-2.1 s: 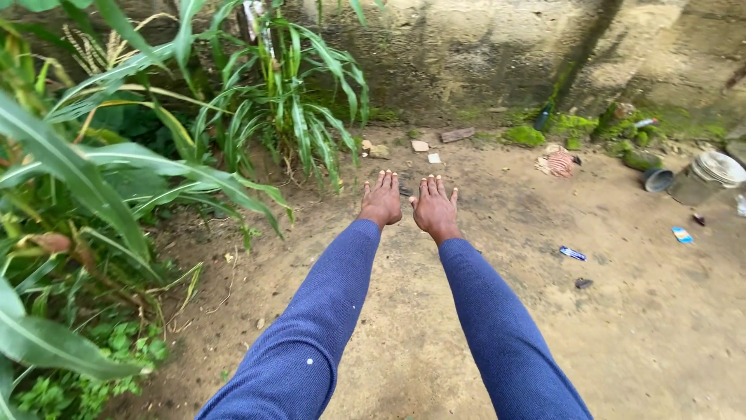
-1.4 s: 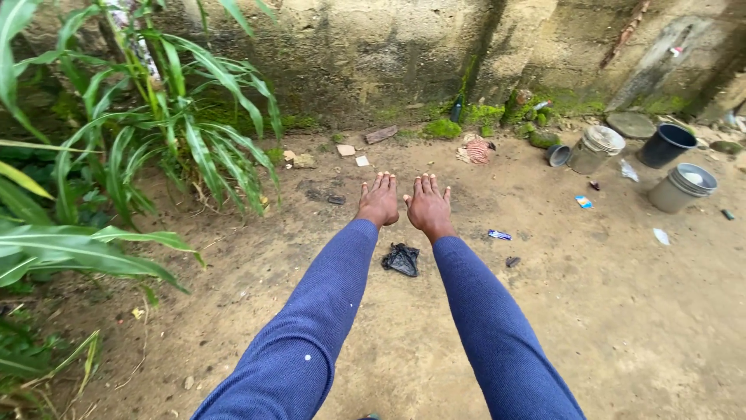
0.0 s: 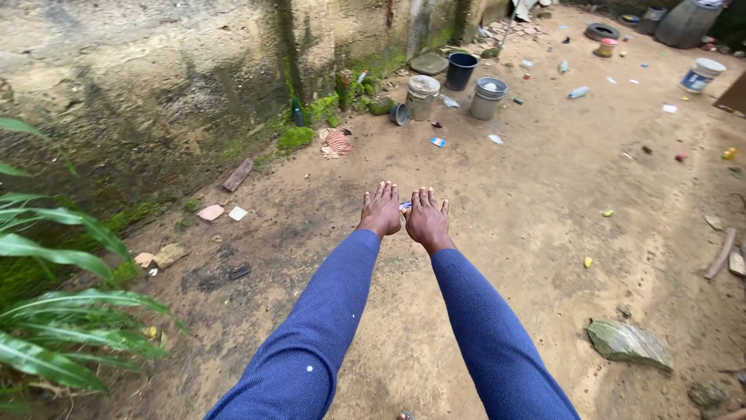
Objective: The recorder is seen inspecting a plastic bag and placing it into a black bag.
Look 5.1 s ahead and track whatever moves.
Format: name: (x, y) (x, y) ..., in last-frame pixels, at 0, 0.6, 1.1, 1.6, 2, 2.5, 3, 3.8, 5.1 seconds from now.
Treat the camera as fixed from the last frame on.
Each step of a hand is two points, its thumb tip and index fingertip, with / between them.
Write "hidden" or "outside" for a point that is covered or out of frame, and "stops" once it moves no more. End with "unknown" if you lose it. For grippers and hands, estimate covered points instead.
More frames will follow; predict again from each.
left hand: (396, 214)/(392, 184) (440, 196)/(437, 174) (470, 189)/(473, 166) (484, 171)/(492, 151) (475, 162)/(487, 142) (477, 154)/(492, 136) (497, 142)/(509, 125) (517, 124)/(528, 109) (547, 109)/(556, 95)
right hand: (402, 208)/(417, 190) (444, 193)/(459, 178) (479, 183)/(495, 170) (492, 167)/(510, 158) (486, 159)/(506, 151) (492, 151)/(512, 144) (513, 138)/(532, 131) (527, 122)/(545, 116) (562, 107)/(577, 102)

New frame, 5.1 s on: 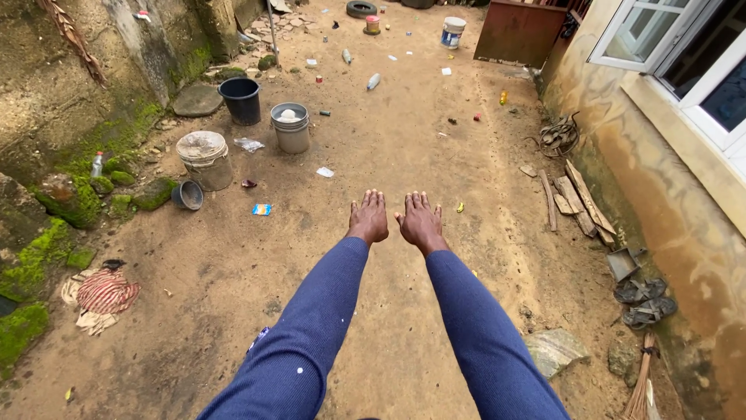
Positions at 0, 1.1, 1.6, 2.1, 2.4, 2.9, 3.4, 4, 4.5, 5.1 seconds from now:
left hand: (379, 220)/(379, 192) (376, 161)/(378, 139) (378, 156)/(381, 136) (395, 137)/(392, 119) (398, 133)/(398, 115) (406, 119)/(404, 103) (398, 104)/(398, 88) (401, 94)/(399, 80) (406, 82)/(404, 69) (404, 75)/(402, 60)
right hand: (396, 213)/(410, 193) (388, 158)/(402, 145) (392, 151)/(404, 139) (405, 133)/(414, 121) (411, 127)/(421, 116) (415, 116)/(424, 106) (408, 100)/(417, 91) (409, 91)/(417, 83) (416, 78)/(423, 70) (415, 70)/(423, 63)

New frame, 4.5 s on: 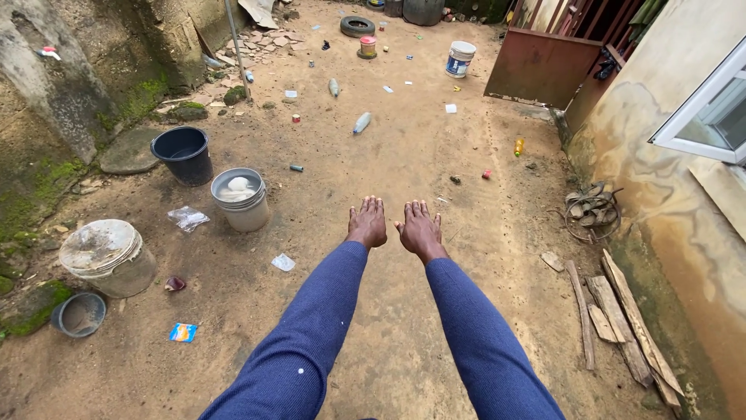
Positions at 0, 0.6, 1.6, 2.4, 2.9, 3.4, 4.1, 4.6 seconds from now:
left hand: (378, 226)/(377, 199) (378, 200)/(377, 172) (370, 160)/(374, 139) (397, 139)/(401, 119) (400, 125)/(401, 107) (392, 109)/(394, 92) (399, 98)/(399, 83) (410, 90)/(409, 77)
right hand: (395, 221)/(409, 202) (397, 195)/(410, 179) (397, 155)/(404, 144) (420, 130)/(421, 120) (417, 120)/(421, 110) (409, 105)/(417, 97) (413, 94)/(419, 85) (422, 86)/(427, 77)

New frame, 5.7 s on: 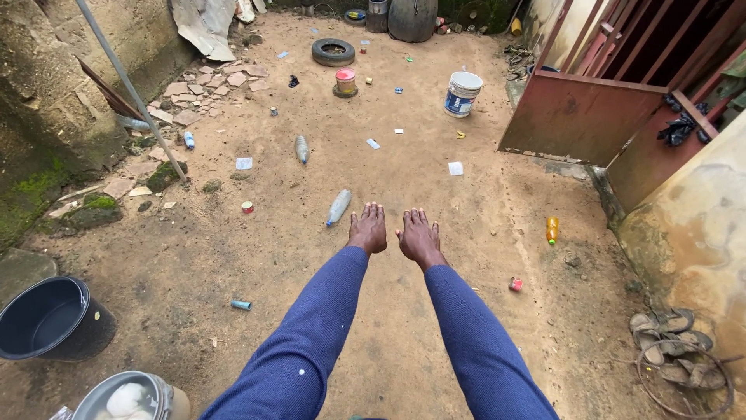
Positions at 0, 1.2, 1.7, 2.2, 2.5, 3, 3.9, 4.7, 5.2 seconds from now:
left hand: (378, 233)/(378, 204) (397, 181)/(395, 158) (399, 154)/(398, 133) (397, 140)/(398, 121) (396, 135)/(397, 117) (404, 113)/(404, 97) (402, 85)/(401, 71) (393, 75)/(394, 62) (399, 61)/(399, 49)
right hand: (397, 230)/(408, 210) (417, 175)/(424, 158) (416, 151)/(425, 136) (413, 135)/(422, 123) (414, 130)/(422, 118) (421, 109)/(427, 98) (416, 82)/(422, 73) (408, 72)/(414, 64) (413, 57)/(418, 49)

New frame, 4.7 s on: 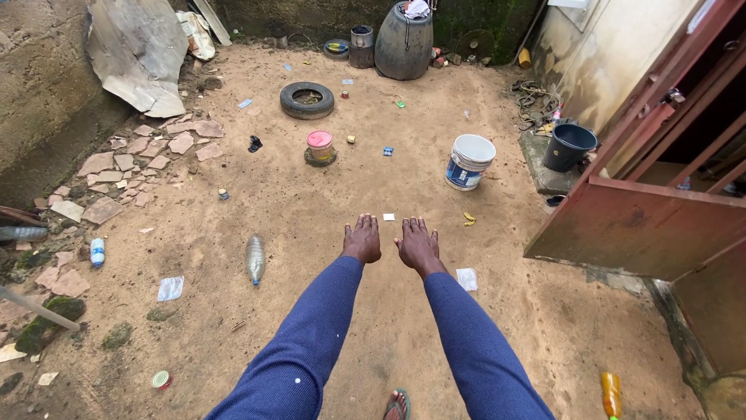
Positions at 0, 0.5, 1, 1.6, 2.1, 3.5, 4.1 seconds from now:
left hand: (370, 244)/(371, 215) (381, 207)/(380, 183) (385, 187)/(381, 163) (368, 150)/(369, 131) (364, 146)/(365, 127) (374, 92)/(373, 77) (379, 86)/(381, 73)
right hand: (396, 239)/(406, 219) (405, 201)/(413, 183) (403, 180)/(411, 164) (386, 146)/(395, 133) (383, 141)/(392, 129) (387, 88)/(395, 79) (394, 83)/(401, 76)

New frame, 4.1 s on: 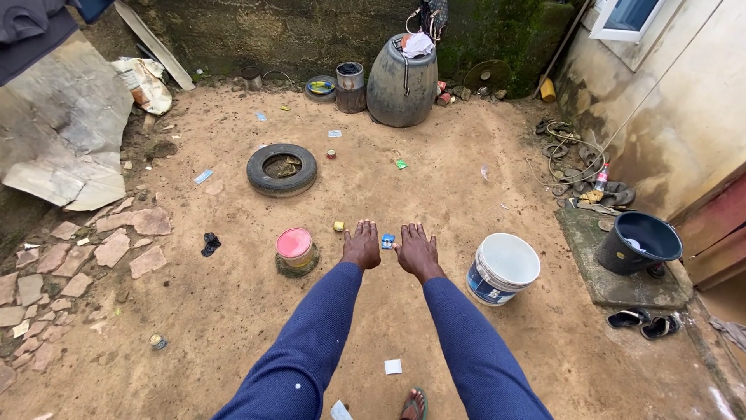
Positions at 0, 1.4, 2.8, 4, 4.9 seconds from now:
left hand: (368, 251)/(371, 221) (411, 166)/(404, 146) (417, 116)/(411, 101) (406, 86)/(401, 73) (393, 65)/(386, 54)
right hand: (394, 244)/(405, 225) (425, 163)/(431, 148) (428, 110)/(433, 98) (415, 79)/(420, 69) (400, 58)/(402, 49)

